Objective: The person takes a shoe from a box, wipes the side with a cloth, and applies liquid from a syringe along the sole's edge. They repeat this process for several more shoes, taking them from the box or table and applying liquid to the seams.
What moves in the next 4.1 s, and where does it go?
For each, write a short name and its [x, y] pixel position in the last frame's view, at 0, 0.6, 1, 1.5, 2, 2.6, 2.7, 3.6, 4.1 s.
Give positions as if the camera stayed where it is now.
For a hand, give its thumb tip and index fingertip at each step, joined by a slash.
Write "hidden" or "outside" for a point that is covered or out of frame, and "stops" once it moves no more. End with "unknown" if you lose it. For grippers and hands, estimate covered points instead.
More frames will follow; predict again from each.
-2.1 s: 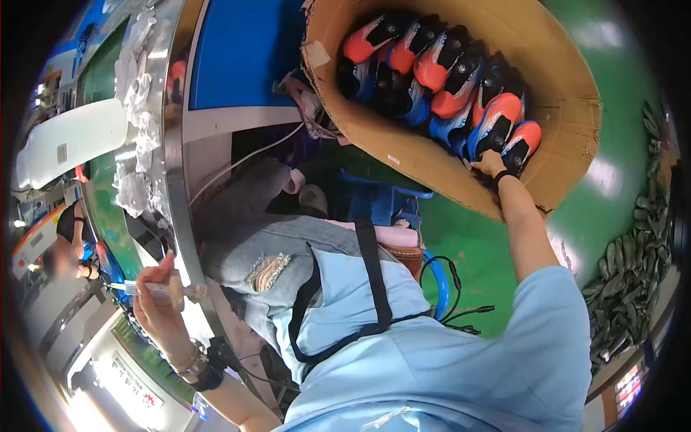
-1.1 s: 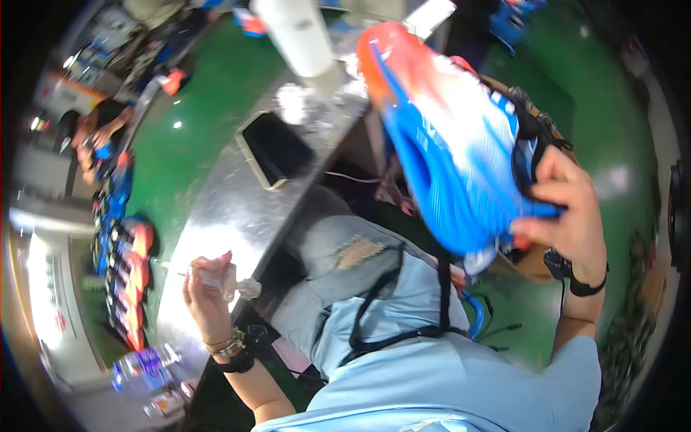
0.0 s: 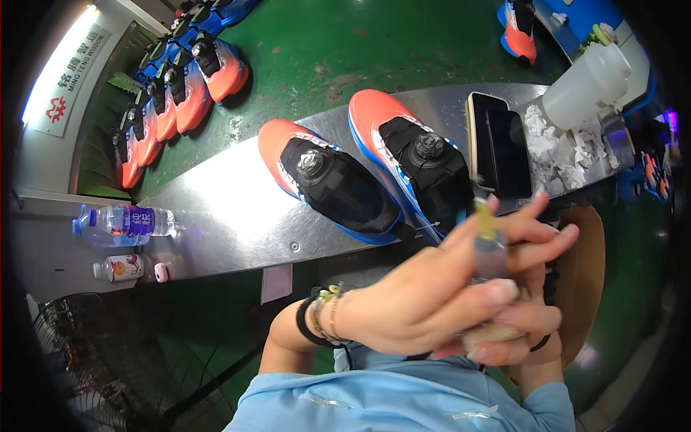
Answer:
orange and blue sneaker with round hang tag: [329, 181] [336, 191] [310, 223] [355, 245] [391, 219] [407, 215] [402, 213] [273, 183] [278, 229]
syringe with padded plunger: [491, 265] [572, 203] [567, 202] [585, 192] [525, 214] [520, 209] [519, 209] [567, 209] [595, 224]
left hand: [505, 296]/[540, 227] [348, 203]/[332, 170] [288, 255]/[293, 248] [363, 306]/[374, 307] [429, 316]/[440, 302] [478, 287]/[466, 272] [470, 286]/[458, 272] [262, 198]/[247, 144] [256, 281]/[280, 270]
right hand: [484, 324]/[504, 299] [584, 204]/[582, 189] [588, 201]/[578, 182] [606, 201]/[597, 178] [495, 252]/[515, 217] [496, 237]/[504, 231] [489, 238]/[505, 225] [585, 217]/[588, 187] [618, 245]/[609, 203]

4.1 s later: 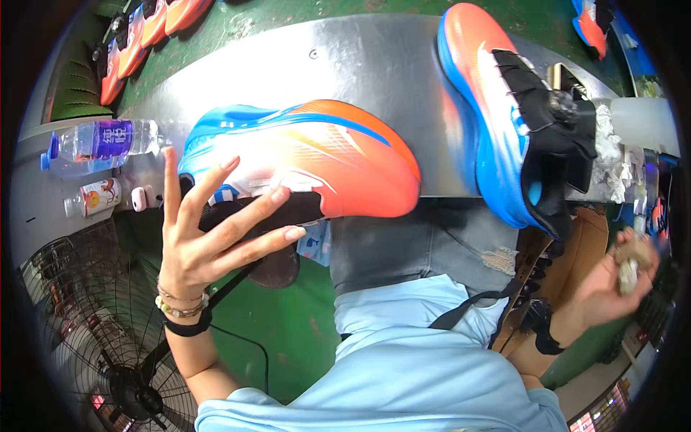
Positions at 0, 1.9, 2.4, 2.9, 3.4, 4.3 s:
orange and blue sneaker with round hang tag: [297, 162] [312, 169] [297, 158] [247, 96] stops
orange and blue sneaker: [507, 121] [507, 121] [507, 121] [507, 121] [470, 130] [430, 156]
syringe with padded plunger: [634, 254] [474, 253] [644, 279] [626, 232] [616, 229] [616, 222]
left hand: [260, 233]/[300, 225] [251, 221]/[271, 222] [250, 208]/[281, 210] [246, 79]/[233, 27] [464, 207]/[477, 195] [438, 248]/[456, 247]
right hand: [645, 286]/[650, 242] [557, 339]/[517, 323] [643, 349]/[659, 299] [637, 265]/[633, 228] [626, 261]/[622, 231] [628, 249]/[624, 220]

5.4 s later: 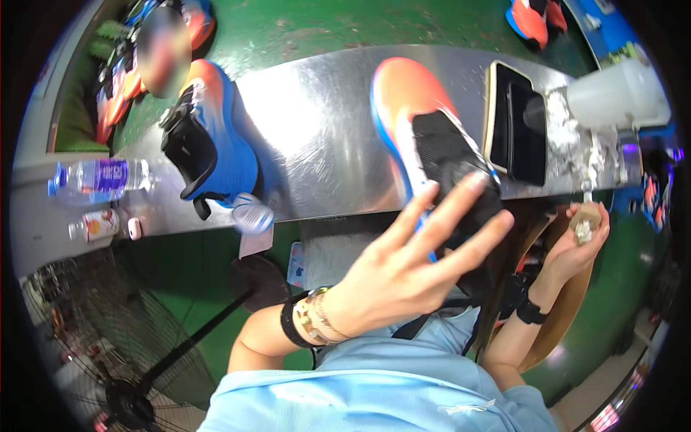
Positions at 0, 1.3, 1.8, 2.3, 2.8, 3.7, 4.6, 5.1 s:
orange and blue sneaker: [437, 162] [362, 203] [376, 200] [363, 170] [296, 140] [360, 191] [352, 191] [352, 184]
syringe with padded plunger: [586, 211] [575, 191] [572, 188] [582, 171] [584, 140] [585, 138] hidden hidden
left hand: [446, 253]/[471, 235] [355, 264]/[362, 262] [344, 255]/[349, 247] [347, 237]/[307, 234] [339, 212]/[292, 195] [374, 270]/[381, 266] [393, 260]/[401, 240] [417, 280]/[414, 248]
right hand: [607, 229]/[597, 203] [580, 198]/[584, 182] [562, 195]/[564, 191] [576, 185]/[575, 185] [588, 162]/[590, 123] [599, 148]/[605, 141] [612, 157]/[613, 151] [610, 171]/[605, 152]

